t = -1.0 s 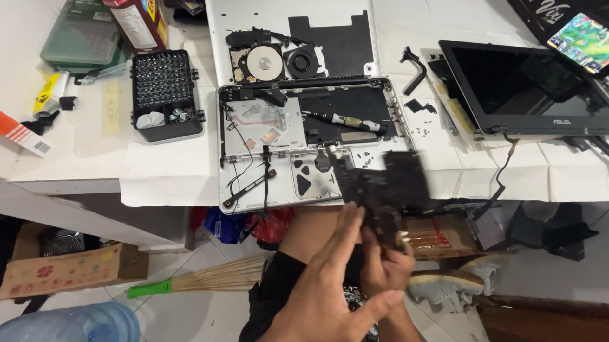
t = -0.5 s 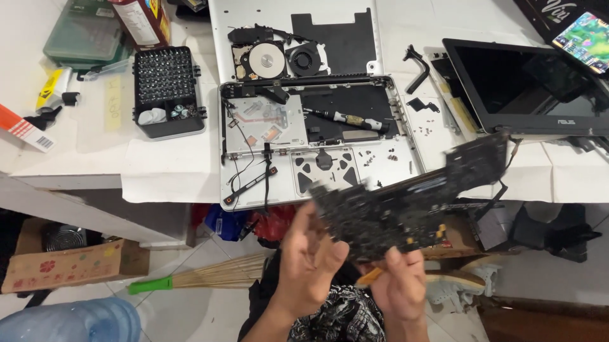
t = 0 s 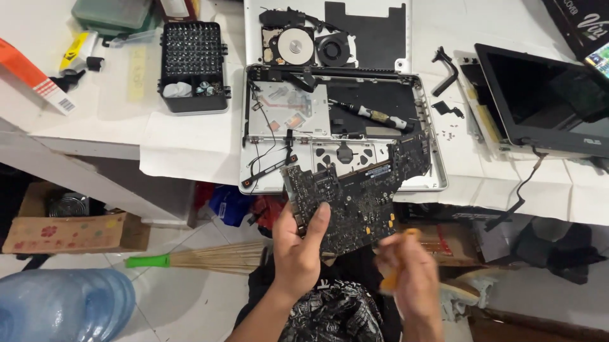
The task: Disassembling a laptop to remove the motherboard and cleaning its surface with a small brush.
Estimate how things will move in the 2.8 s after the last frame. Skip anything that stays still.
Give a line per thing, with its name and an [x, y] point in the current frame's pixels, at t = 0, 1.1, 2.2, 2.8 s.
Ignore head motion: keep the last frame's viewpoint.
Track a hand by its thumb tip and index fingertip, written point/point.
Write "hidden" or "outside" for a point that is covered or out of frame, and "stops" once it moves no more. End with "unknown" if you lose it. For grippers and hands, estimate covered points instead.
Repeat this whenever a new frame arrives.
black laptop motherboard: [354, 201] [365, 217] [427, 111] outside
small orange-handled brush: [400, 260] [490, 218] [544, 90] outside
left hand: [325, 209]/[329, 201] [333, 221]/[341, 214] [407, 132]/[430, 127] [347, 6]/outside
right hand: [415, 241]/[389, 253] [501, 226]/[507, 218] [511, 73]/[486, 93] outside

